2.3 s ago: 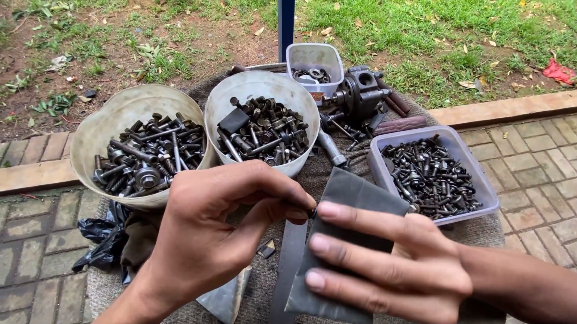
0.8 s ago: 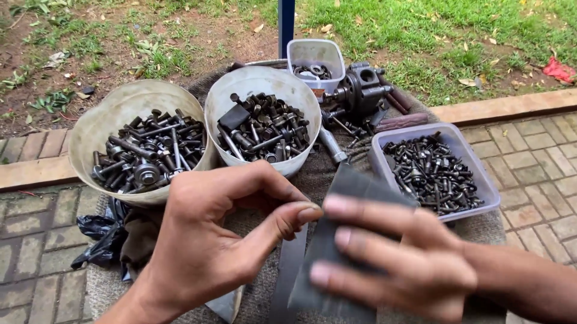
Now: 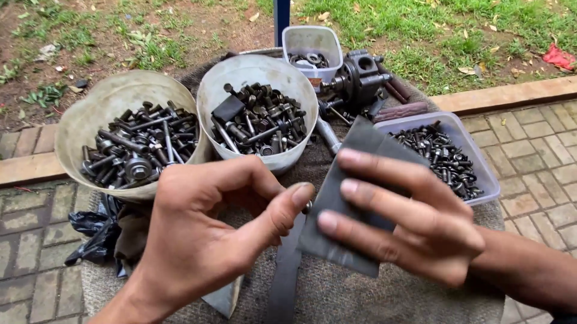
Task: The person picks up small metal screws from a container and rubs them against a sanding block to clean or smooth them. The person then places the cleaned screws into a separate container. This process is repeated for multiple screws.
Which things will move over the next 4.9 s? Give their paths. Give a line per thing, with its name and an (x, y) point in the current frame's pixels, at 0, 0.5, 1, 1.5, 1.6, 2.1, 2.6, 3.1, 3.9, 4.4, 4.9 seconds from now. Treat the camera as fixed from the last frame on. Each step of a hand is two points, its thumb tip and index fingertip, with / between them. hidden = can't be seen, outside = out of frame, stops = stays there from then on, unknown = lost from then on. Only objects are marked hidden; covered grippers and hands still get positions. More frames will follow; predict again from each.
grey sandpaper sanding block: (359, 193) (368, 189) (361, 191) (363, 193) (348, 238) (349, 240) (349, 239) (350, 251) (383, 162) (379, 170) (364, 193)
small metal screw: (307, 206) (308, 211) hidden hidden hidden (315, 210) (314, 210) (314, 211) (307, 193) (315, 187) (311, 188)
left hand: (308, 192)/(271, 225) (309, 195)/(278, 229) (309, 201)/(301, 206) (305, 203)/(306, 200) (309, 206)/(309, 204) (301, 207)/(310, 200) (314, 203)/(305, 209) (314, 197)/(288, 229) (303, 177)/(287, 213) (308, 190)/(305, 188) (290, 188)/(303, 180)
right hand: (349, 227)/(327, 215) (353, 223)/(332, 213) (346, 221)/(328, 209) (350, 230)/(328, 214) (354, 250)/(317, 275) (347, 262)/(313, 281) (349, 266)/(315, 279) (341, 266)/(313, 293) (349, 192)/(358, 168) (347, 204)/(352, 178) (349, 232)/(330, 211)

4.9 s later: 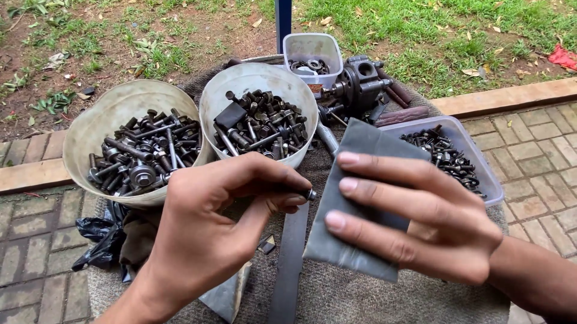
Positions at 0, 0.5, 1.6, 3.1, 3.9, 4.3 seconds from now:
grey sandpaper sanding block: (362, 200) (363, 197) (350, 231) (356, 205) (378, 173) (323, 203)
small metal screw: (310, 194) (313, 208) (315, 204) (309, 213) (300, 195) (314, 194)
left hand: (290, 194)/(303, 186) (290, 194)/(305, 207) (306, 195)/(308, 218) (306, 201)/(297, 209) (288, 185)/(288, 189) (306, 187)/(308, 183)
right hand: (348, 238)/(329, 218) (349, 239)/(330, 213) (360, 284)/(326, 258) (356, 257)/(324, 226) (358, 171)/(364, 150) (326, 192)/(317, 147)

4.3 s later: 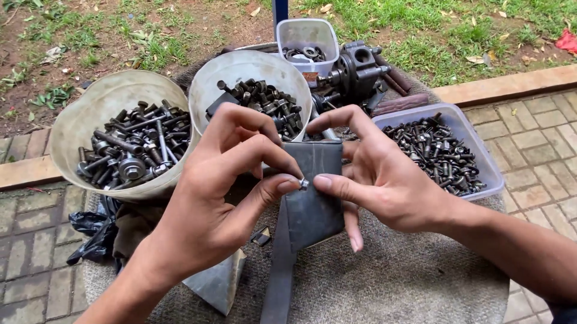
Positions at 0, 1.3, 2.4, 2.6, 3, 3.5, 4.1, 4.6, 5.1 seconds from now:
grey sandpaper sanding block: (314, 193) (330, 209) (275, 243) (277, 246) (277, 247) (272, 248) (271, 248) (274, 248) (278, 270)
small metal screw: (303, 184) (312, 196) (297, 203) (297, 208) (302, 213) (298, 232) (293, 257) (295, 231) hidden
left hand: (294, 177)/(297, 172) (302, 190)/(310, 190) (294, 216)/(251, 219) (300, 220)/(250, 217) (285, 234)/(246, 214) (283, 237)/(223, 253) (283, 234)/(227, 252) (282, 236)/(230, 248) (271, 258)/(232, 259)
right hand: (316, 182)/(307, 136) (313, 213)/(321, 159) (303, 204)/(291, 195) (303, 216)/(293, 205) (305, 217)/(299, 209) (302, 235)/(284, 228) (291, 268)/(286, 257) (287, 234)/(288, 221) (290, 229)/(291, 222)

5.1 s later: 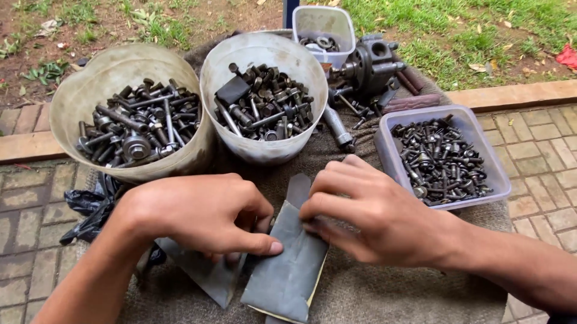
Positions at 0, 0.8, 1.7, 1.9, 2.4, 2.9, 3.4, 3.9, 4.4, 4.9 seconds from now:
grey sandpaper sanding block: (288, 265) (286, 269) (292, 253) (290, 252) (287, 250) (286, 253) (287, 253) (288, 254) (288, 255) (286, 259)
left hand: (281, 252)/(242, 251) (285, 254)/(244, 247) (283, 251)/(243, 239) (280, 252)/(242, 242) (274, 251)/(243, 238) (275, 249)/(249, 240) stops
right hand: (305, 223)/(306, 216) (316, 258)/(315, 262) (418, 129)/(416, 95) (427, 150)/(418, 140) (418, 153)/(413, 142) (437, 139)/(438, 131) (429, 150)/(434, 141) (411, 156)/(420, 151) (419, 153)/(420, 146) (414, 153)/(421, 145)

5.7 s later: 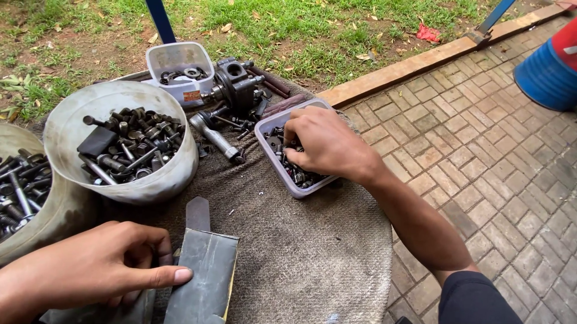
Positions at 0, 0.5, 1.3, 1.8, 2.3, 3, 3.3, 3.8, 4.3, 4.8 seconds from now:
grey sandpaper sanding block: (203, 279) (197, 277) (199, 277) (199, 277) (202, 270) (204, 268) (204, 268) (202, 267) (200, 270) (198, 273)
right hand: (282, 155)/(288, 148) (289, 149)/(289, 149) (286, 144)/(289, 144) (292, 117)/(299, 135) (296, 148)/(292, 153) (299, 131)/(291, 131) (297, 146)/(284, 147) (296, 150)/(287, 150) (293, 153)/(288, 156) (288, 145)/(288, 138)

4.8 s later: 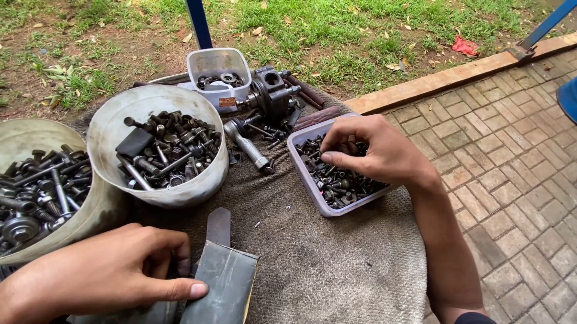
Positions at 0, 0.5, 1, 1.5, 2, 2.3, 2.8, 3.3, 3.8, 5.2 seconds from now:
small metal screw: hidden (271, 199) (236, 232) (218, 260) (211, 263) (210, 268) (213, 259) hidden hidden (218, 245)
left hand: (206, 292)/(175, 283) (213, 290)/(177, 291) (212, 263)/(174, 287) (212, 268)/(182, 287) (211, 267)/(178, 299) (213, 269)/(175, 300) (213, 271)/(162, 302) (213, 274)/(164, 298) (213, 271)/(162, 298) (215, 269)/(176, 295)
right hand: (322, 161)/(324, 154) (279, 203)/(277, 200) (239, 240)/(234, 239) (219, 267)/(214, 255) (210, 267)/(218, 261) (214, 276)/(205, 265) (207, 264)/(212, 257) (196, 312)/(210, 301) (206, 278)/(219, 271) (211, 251)/(219, 244)

